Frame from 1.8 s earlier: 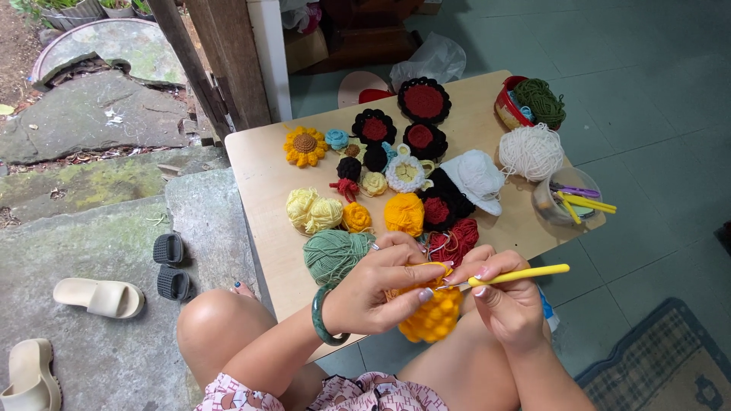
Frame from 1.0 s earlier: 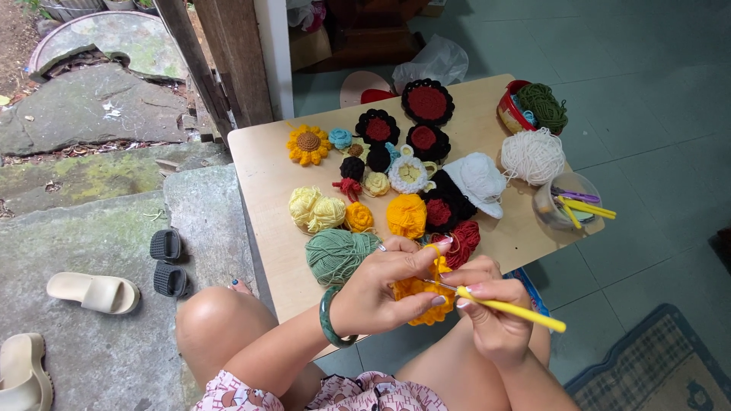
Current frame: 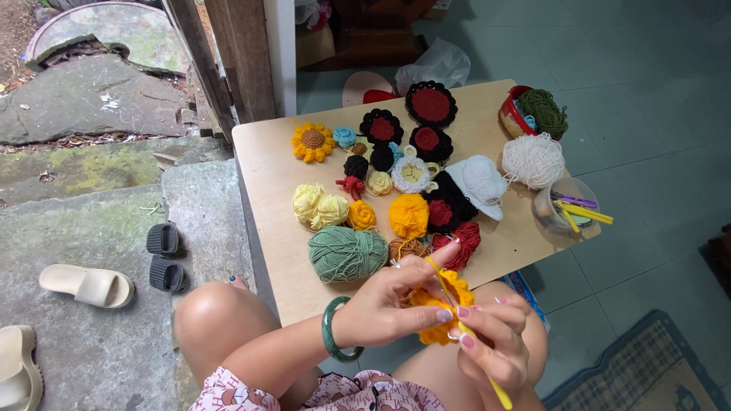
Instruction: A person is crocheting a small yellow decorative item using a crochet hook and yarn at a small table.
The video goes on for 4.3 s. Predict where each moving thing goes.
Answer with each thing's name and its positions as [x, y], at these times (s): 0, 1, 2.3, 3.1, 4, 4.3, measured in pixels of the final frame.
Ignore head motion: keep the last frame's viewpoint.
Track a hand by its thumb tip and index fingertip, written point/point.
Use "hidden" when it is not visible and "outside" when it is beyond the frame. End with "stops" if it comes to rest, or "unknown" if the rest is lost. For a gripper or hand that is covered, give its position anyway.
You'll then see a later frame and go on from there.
yellow-handled crochet hook: [479, 352] [492, 352] [480, 343] [486, 333] stops
yellow bobbled crochet piece: [440, 307] [442, 314] [436, 299] [430, 302] [420, 292] [422, 285]
left hand: [438, 318]/[449, 295] [437, 329]/[452, 237] [432, 312]/[449, 249] [424, 312]/[439, 233] [423, 316]/[417, 290] [425, 313]/[416, 293]
right hand: [451, 330]/[465, 344] [465, 338]/[467, 348] [462, 339]/[459, 330] [472, 340]/[465, 329] [474, 347]/[461, 329] [475, 346]/[463, 330]

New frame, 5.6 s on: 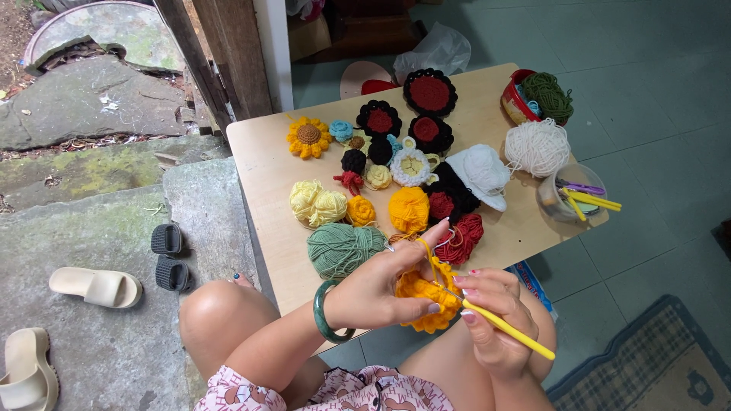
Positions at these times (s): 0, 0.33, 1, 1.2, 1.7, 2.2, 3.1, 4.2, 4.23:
yellow-handled crochet hook: [497, 321] [499, 314] [501, 308] [501, 311] [500, 318] [504, 325] [509, 324] [513, 313] [513, 312]
left hand: [428, 310]/[446, 229] [423, 310]/[447, 227] [422, 307]/[450, 228] [421, 305]/[450, 227] [421, 306]/[429, 285] [432, 309]/[447, 231] [426, 306]/[449, 235] [427, 308]/[459, 243] [427, 308]/[459, 244]
right hand: [464, 313]/[464, 297] [466, 307]/[465, 286] [469, 304]/[462, 285] [469, 305]/[465, 288] [464, 312]/[465, 298] [471, 317]/[471, 310] [478, 318]/[476, 313] [491, 313]/[487, 302] [491, 313]/[487, 302]

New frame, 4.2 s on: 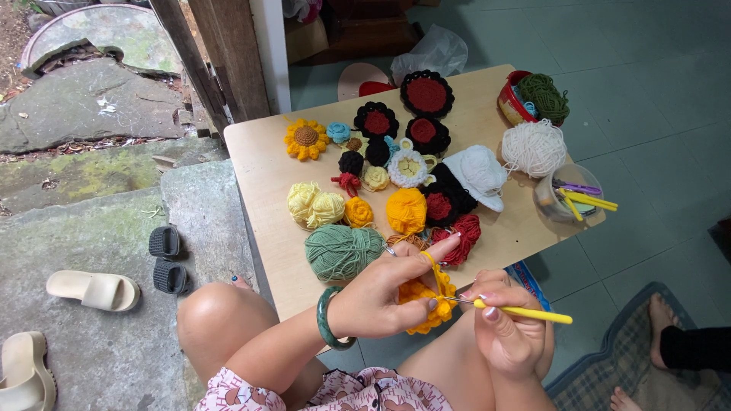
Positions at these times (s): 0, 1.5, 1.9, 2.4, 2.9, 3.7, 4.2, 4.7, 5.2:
yellow-handled crochet hook: [509, 309] [489, 342] [500, 344] [510, 319] [509, 309] [484, 335] [499, 342] [507, 320] [510, 324]
yellow bobbled crochet piece: [427, 300] [428, 304] [427, 310] [426, 308] [424, 304] [431, 304] [437, 328] [423, 314] [419, 310]
left hand: [424, 307]/[455, 243] [426, 304]/[422, 291] [422, 309]/[444, 278] [424, 305]/[453, 245] [422, 299]/[451, 239] [435, 301]/[463, 250] [441, 318]/[471, 262] [431, 305]/[455, 246] [420, 301]/[429, 296]
right hand: [487, 311]/[483, 300] [458, 327]/[460, 325] [473, 333]/[474, 331] [483, 319]/[481, 311] [483, 307]/[484, 297] [454, 318]/[463, 307] [478, 343]/[469, 336] [488, 318]/[479, 306] [485, 319]/[479, 306]

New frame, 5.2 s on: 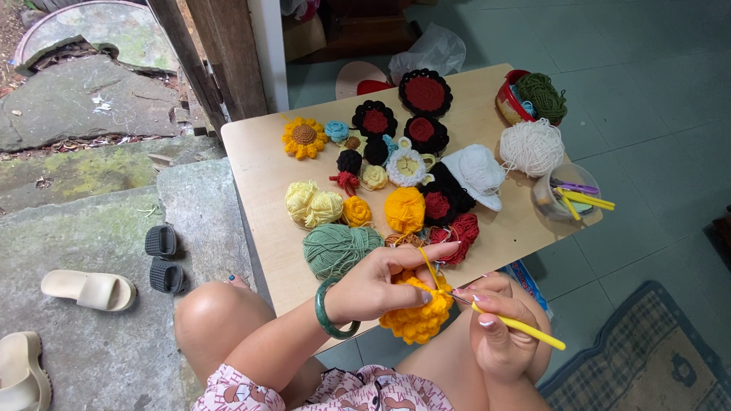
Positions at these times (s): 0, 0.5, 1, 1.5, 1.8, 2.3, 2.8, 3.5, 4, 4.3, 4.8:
yellow-handled crochet hook: [508, 322] [498, 326] [489, 327] [483, 358] [488, 352] [490, 369] [487, 344] [496, 354] [501, 332] stops
yellow bobbled crochet piece: [417, 308] [424, 314] [428, 312] [440, 320] [438, 314] [451, 324] [445, 303] [453, 312] [433, 305] [421, 305] [419, 310]
left hand: [419, 300]/[427, 295] [425, 307]/[459, 274] [428, 308]/[452, 282] [447, 325]/[455, 313] [444, 322]/[462, 293] [456, 340]/[475, 279] [452, 321]/[470, 268] [455, 331]/[465, 309] [435, 307]/[452, 245] [420, 304]/[445, 283] [417, 306]/[453, 269]
right hand: [483, 317]/[477, 304] [474, 335]/[467, 310] [453, 323]/[457, 302] [451, 351]/[463, 349] [455, 341]/[463, 336] [459, 358]/[466, 358] [454, 329]/[468, 329] [463, 333]/[479, 339] [482, 332]/[477, 328] [481, 333]/[478, 323] [473, 326]/[477, 326]

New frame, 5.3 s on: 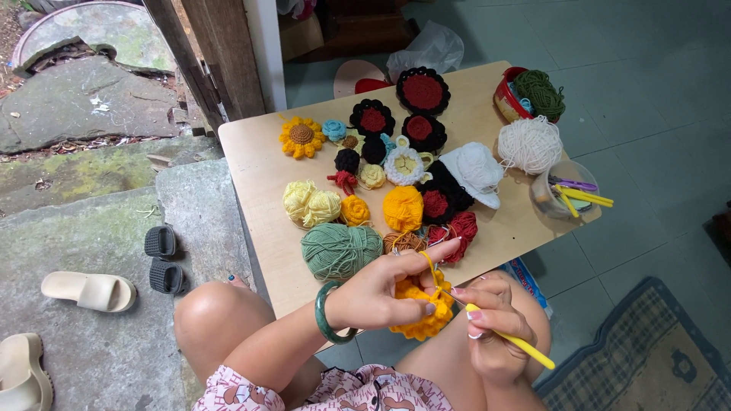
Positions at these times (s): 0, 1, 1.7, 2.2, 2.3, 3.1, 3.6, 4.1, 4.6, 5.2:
yellow-handled crochet hook: [500, 332] [489, 338] [474, 331] [493, 323] [484, 324] [516, 318] [523, 301] [504, 317] [499, 327] [483, 339]
yellow bobbled crochet piece: [421, 307] [424, 311] [431, 283] [437, 310] [434, 299] [448, 313] [418, 282] [409, 274] [415, 264] [418, 265]
left hand: [425, 309]/[456, 248] [425, 312]/[462, 262] [439, 298]/[464, 255] [442, 304]/[440, 293] [442, 301]/[447, 282] [439, 318]/[465, 275] [415, 307]/[444, 244] [407, 291]/[435, 236] [419, 289]/[439, 239] [418, 290]/[442, 236]
right hand: [470, 321]/[471, 319] [451, 334]/[456, 325] [445, 315]/[447, 303] [466, 315]/[462, 309] [455, 306]/[456, 300] [507, 328]/[501, 331] [495, 317]/[481, 313] [464, 321]/[455, 312] [453, 304]/[446, 298] [449, 308]/[451, 299]

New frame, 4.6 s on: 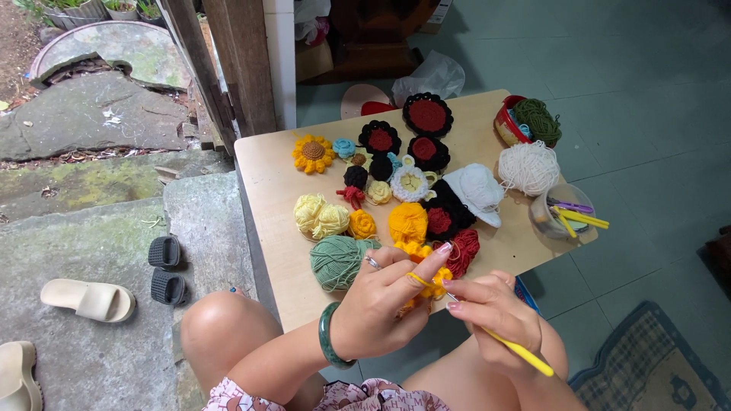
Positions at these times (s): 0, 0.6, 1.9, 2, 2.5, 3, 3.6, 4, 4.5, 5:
yellow-handled crochet hook: [499, 338] [484, 350] [471, 346] [471, 347] [473, 347] [476, 354] [485, 347] [490, 343] [493, 327] [482, 346]
yellow bobbled crochet piece: [423, 275] [425, 276] [441, 306] [436, 308] [444, 301] [424, 304] [408, 298] [406, 299] [423, 314] [423, 325]
left hand: [425, 300]/[446, 252] [424, 301]/[448, 250] [431, 320]/[435, 306] [430, 318]/[448, 251] [438, 318]/[450, 260] [416, 313]/[440, 246] [398, 304]/[437, 255] [392, 301]/[436, 257] [420, 314]/[451, 270] [423, 323]/[455, 291]
right hand: [456, 316]/[450, 310] [452, 320]/[455, 311] [449, 329]/[465, 343] [450, 331]/[464, 343] [453, 325]/[467, 342] [450, 335]/[468, 344] [457, 338]/[469, 333] [461, 339]/[471, 333] [467, 326]/[471, 320] [449, 329]/[461, 326]

